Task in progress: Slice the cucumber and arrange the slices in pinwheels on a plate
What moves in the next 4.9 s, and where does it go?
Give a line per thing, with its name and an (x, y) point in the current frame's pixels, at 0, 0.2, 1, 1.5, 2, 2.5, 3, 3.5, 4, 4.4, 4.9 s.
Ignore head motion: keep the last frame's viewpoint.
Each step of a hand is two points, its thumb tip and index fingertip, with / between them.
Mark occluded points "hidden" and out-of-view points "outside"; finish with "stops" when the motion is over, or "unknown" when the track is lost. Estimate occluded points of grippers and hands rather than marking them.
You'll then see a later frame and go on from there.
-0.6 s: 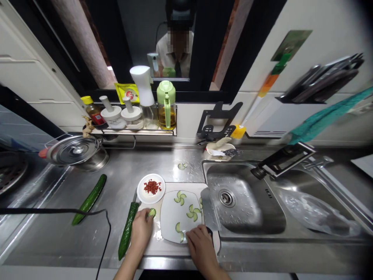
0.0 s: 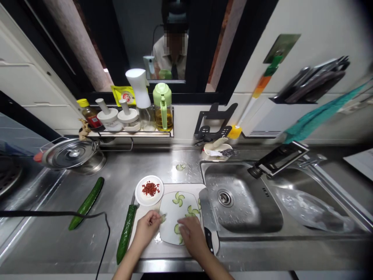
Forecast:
thin cucumber slice: (163, 217) (174, 222) (177, 222) (176, 227) (177, 231) (176, 235) stops
thin cucumber slice: hidden hidden hidden hidden hidden hidden hidden (151, 214) (151, 214) (153, 215) (170, 219)
left hand: (162, 218)/(160, 220) (173, 221)/(170, 221) (176, 219)/(176, 218) (173, 228)/(172, 228) (173, 234)/(174, 234) (172, 236)/(175, 237) (172, 236)/(175, 237) (150, 217)/(150, 213) (149, 215)/(149, 213) (153, 214)/(151, 215) (170, 217)/(169, 218)
right hand: (182, 227)/(177, 223) (179, 221)/(175, 216) (181, 221)/(180, 223) (185, 223)/(182, 225) (183, 226)/(182, 229) (182, 226)/(182, 229) (182, 226)/(182, 229) (185, 226)/(184, 230) (187, 228)/(186, 232) (185, 227)/(183, 231) (173, 219)/(171, 220)

